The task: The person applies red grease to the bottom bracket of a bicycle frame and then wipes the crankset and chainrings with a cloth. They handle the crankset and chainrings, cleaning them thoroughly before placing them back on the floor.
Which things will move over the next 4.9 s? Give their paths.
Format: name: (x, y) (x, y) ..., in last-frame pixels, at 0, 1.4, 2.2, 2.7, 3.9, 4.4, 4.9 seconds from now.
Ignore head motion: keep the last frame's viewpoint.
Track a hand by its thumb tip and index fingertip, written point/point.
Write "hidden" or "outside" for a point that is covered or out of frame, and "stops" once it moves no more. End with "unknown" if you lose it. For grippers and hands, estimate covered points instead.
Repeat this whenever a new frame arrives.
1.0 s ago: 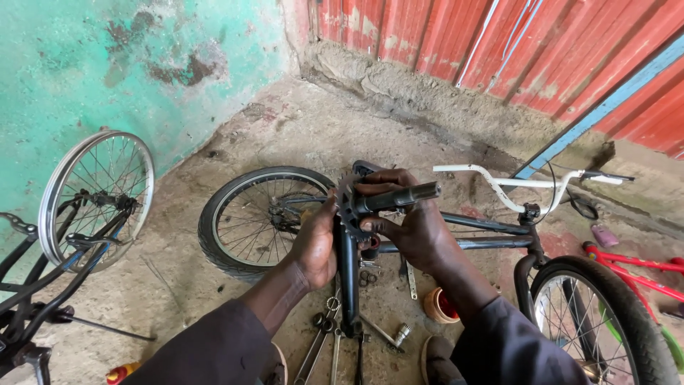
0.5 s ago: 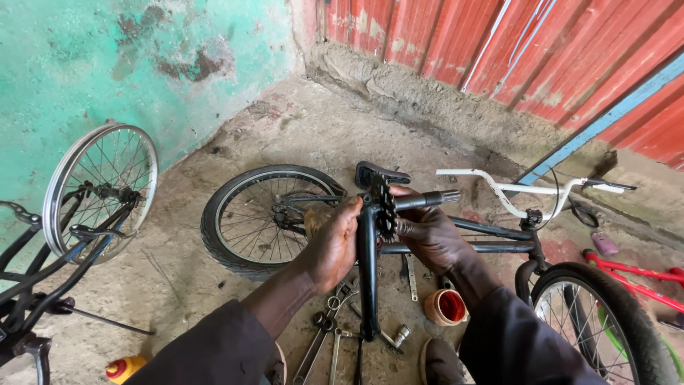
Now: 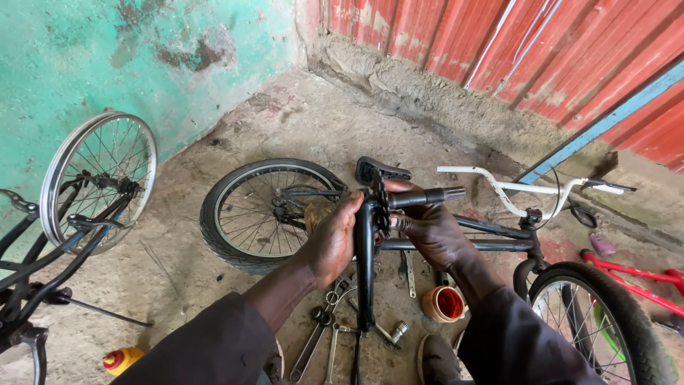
black crank arm with chainring and spindle: (376, 214) (342, 209) (314, 305) (297, 322) (295, 306) stops
left hand: (362, 188)/(376, 194) (326, 198)/(346, 212) (285, 303)/(299, 308) (284, 314)/(277, 316) (271, 305)/(270, 304) (264, 304)/(264, 301) (261, 308)/(262, 304)
right hand: (388, 225)/(386, 189) (384, 282)/(376, 289) (329, 339)/(333, 336) (298, 359)/(313, 360) (360, 270)/(362, 269) (369, 273)/(374, 269) (367, 276)/(369, 272)

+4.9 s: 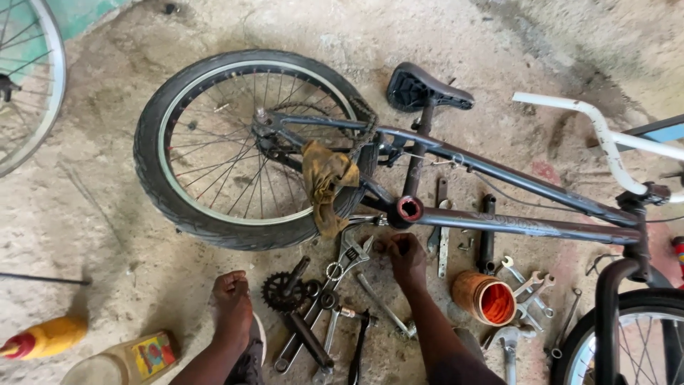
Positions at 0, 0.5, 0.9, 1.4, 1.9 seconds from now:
left hand: (243, 283)/(245, 275) (244, 291)/(247, 283) (250, 294)/(254, 288) (257, 310)/(260, 309) (256, 311)/(261, 311)
right hand: (391, 248)/(394, 243) (381, 251)/(381, 247) (350, 279)/(357, 277) (338, 294)/(344, 291) (340, 288)/(343, 288)

